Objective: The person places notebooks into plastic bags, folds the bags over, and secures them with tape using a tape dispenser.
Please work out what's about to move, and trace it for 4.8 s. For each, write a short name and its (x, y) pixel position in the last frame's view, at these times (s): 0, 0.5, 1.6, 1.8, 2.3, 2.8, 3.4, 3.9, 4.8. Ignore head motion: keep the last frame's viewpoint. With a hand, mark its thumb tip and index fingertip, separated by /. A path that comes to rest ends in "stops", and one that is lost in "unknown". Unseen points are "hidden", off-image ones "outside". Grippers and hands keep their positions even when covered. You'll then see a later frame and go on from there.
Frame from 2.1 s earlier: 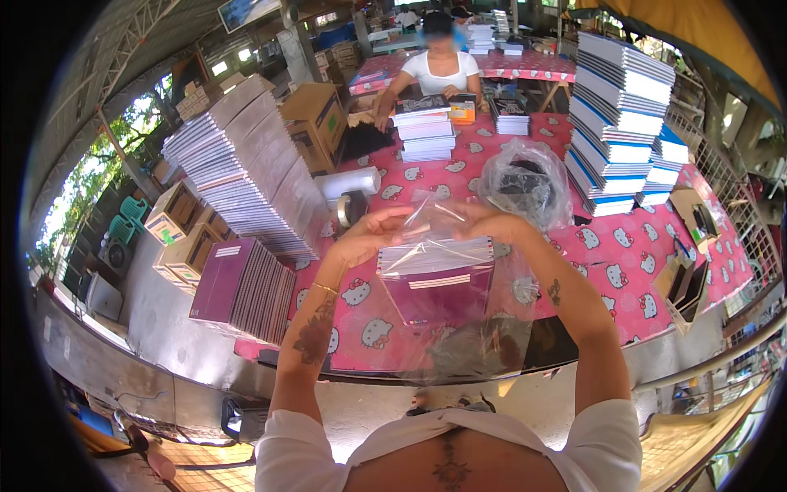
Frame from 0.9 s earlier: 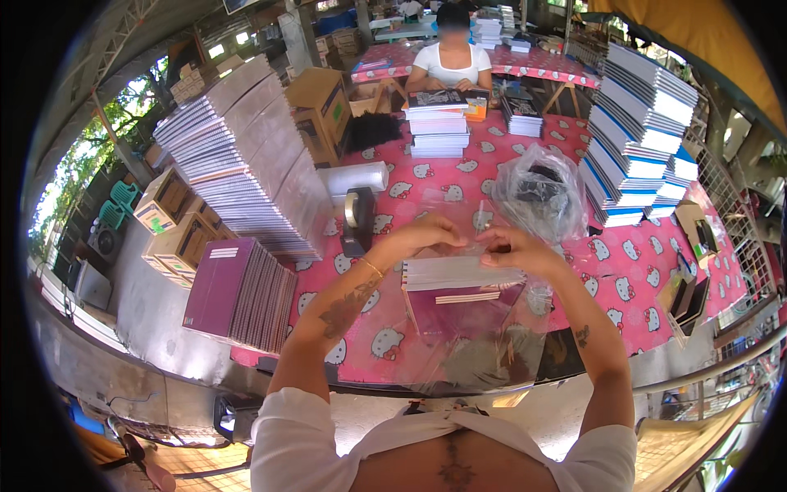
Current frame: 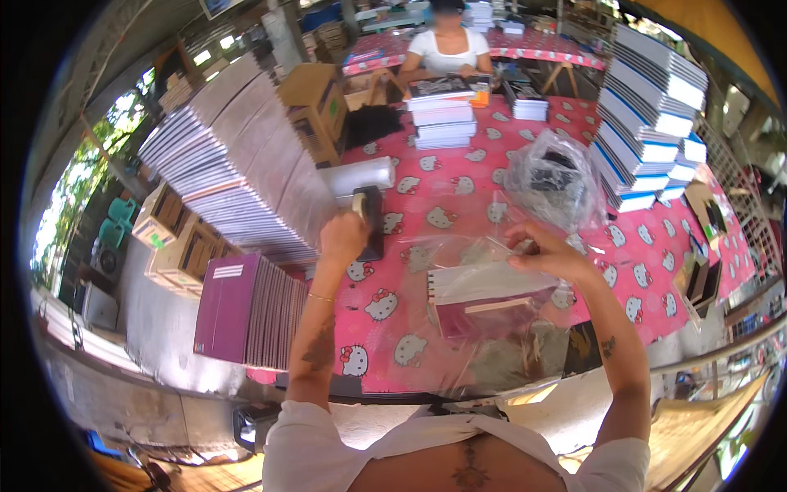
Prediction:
bundle of purple spiral notebooks: (492, 299) (481, 301) (219, 329) (210, 314) (211, 294) stops
clear plastic wrap: (488, 268) (483, 275) (219, 329) (210, 314) (211, 294) stops
bundle of blue spiral notebooks: (662, 57) (662, 57) (662, 57) (662, 57) (662, 57) (662, 57) (662, 57) (662, 57) (605, 75)
clear plastic sheet: (473, 344) (473, 344) (473, 344) (473, 344) (484, 319) (473, 301) (484, 284) (494, 285) (486, 292)
left hand: (368, 230)/(361, 232) (465, 290)/(463, 288) (178, 314)/(187, 314) (182, 289)/(188, 288) (328, 333)/(325, 308) (489, 400)/(479, 369) (510, 393)/(501, 360) (471, 365)/(467, 345) (485, 263)/(456, 233)
right hand: (514, 261)/(509, 235) (503, 264)/(501, 234) (245, 309)/(251, 304) (239, 298)/(246, 286) (430, 373)/(437, 329) (476, 301)/(465, 275) (451, 219)/(452, 202) (717, 86)/(710, 94) (643, 41)/outside

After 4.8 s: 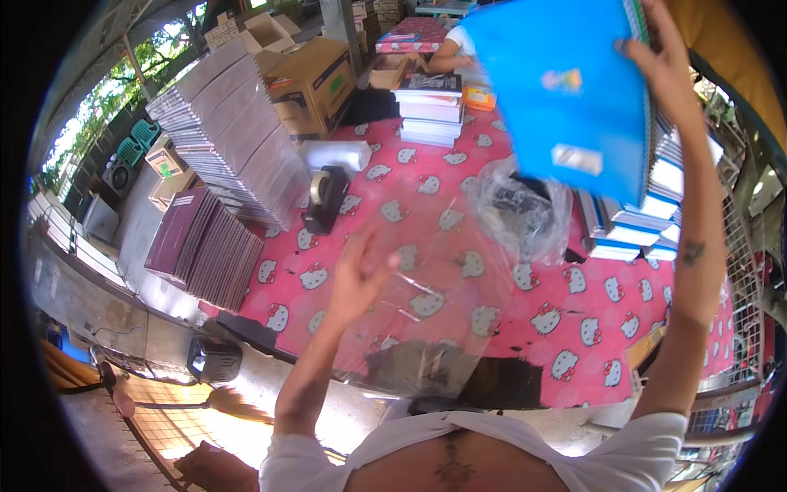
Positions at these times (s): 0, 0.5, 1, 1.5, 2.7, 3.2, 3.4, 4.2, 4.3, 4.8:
bundle of blue spiral notebooks: (566, 92) (393, 316) (384, 316) (393, 321) (391, 268) (390, 268) (390, 268) (394, 267) stops
clear plastic sheet: (424, 295) (424, 295) (424, 295) (424, 295) (424, 295) (385, 305) (391, 287) (393, 268) stops
left hand: (389, 266)/(370, 230) (348, 325)/(349, 286) (349, 324)/(353, 276) (379, 333)/(377, 283) (371, 255)/(360, 251) (310, 333)/(310, 324) (316, 300)/(316, 290) (392, 189)/(402, 173) (395, 192)/(403, 185) (383, 261)/(388, 253)
right hand: (620, 51)/outside (434, 348)/(455, 294) (410, 335)/(447, 300) (402, 333)/(433, 294) (434, 285)/(443, 283) (423, 375)/(423, 363) (416, 353)/(416, 341) (350, 312)/(359, 285) (351, 313)/(361, 285) (351, 304)/(363, 275)

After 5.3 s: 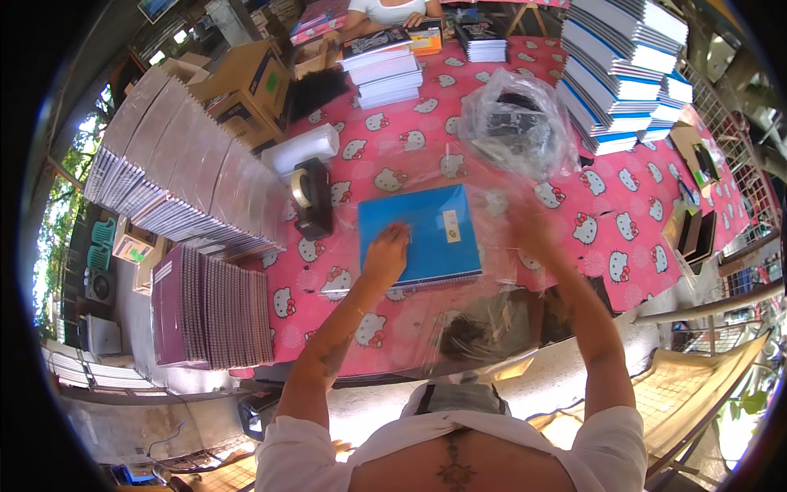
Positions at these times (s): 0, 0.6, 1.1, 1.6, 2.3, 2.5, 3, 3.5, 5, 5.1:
clear plastic sheet: (433, 236) (443, 244) (437, 245) (425, 239) (410, 234) (414, 232) (416, 231) (415, 235) (433, 246) (432, 247)
black tape dispenser: (311, 199) (311, 199) (311, 199) (311, 199) (312, 195) (312, 204) (295, 200) stops
left hand: (404, 241)/(405, 228) (406, 251)/(409, 237) (411, 250)/(411, 235) (332, 231)/(330, 220) (324, 221)/(304, 218) (326, 229)/(303, 228) (356, 219)/(358, 198) (333, 228)/(323, 218) (413, 236)/(414, 225) (413, 237)/(414, 225)
right hand: (494, 244)/(491, 216) (536, 225)/(542, 206) (486, 289)/(503, 253) (430, 300)/(433, 257) (424, 203)/(423, 202) (428, 197)/(426, 194) (432, 179)/(431, 176) (437, 181)/(437, 176) (398, 306)/(406, 269) (398, 306)/(406, 268)

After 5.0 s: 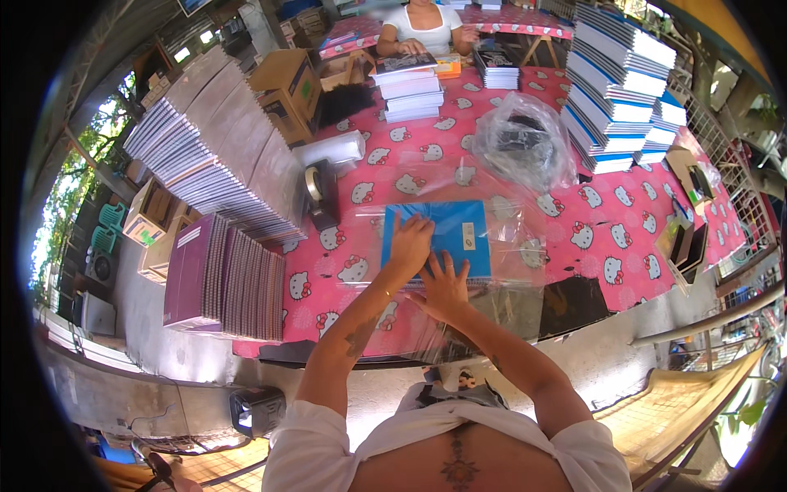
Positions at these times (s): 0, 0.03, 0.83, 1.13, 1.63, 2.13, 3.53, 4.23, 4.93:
left hand: (428, 232)/(429, 223) (427, 233)/(430, 223) (428, 255)/(430, 240) (431, 258)/(432, 243) (323, 206)/(324, 210) (312, 229)/(311, 233) (420, 270)/(405, 252) (388, 319)/(372, 301) (346, 291)/(346, 270)
right hand: (410, 295)/(420, 261) (409, 295)/(419, 260) (430, 284)/(446, 241) (463, 294)/(454, 249) (463, 292)/(457, 250) (463, 293)/(458, 252) (469, 257)/(471, 241) outside (341, 436)/(328, 435)

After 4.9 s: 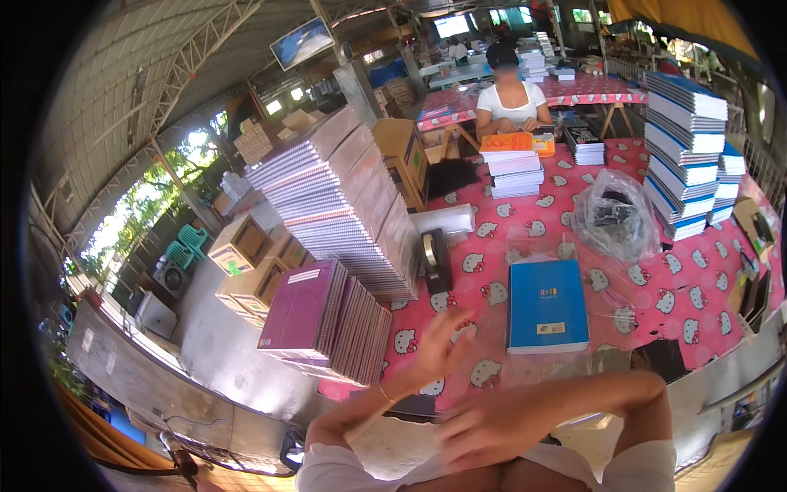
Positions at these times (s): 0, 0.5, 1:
left hand: (471, 341)/(475, 322) outside outside
right hand: (459, 463)/(444, 462) (531, 415)/(523, 410) (558, 424)/(549, 415)

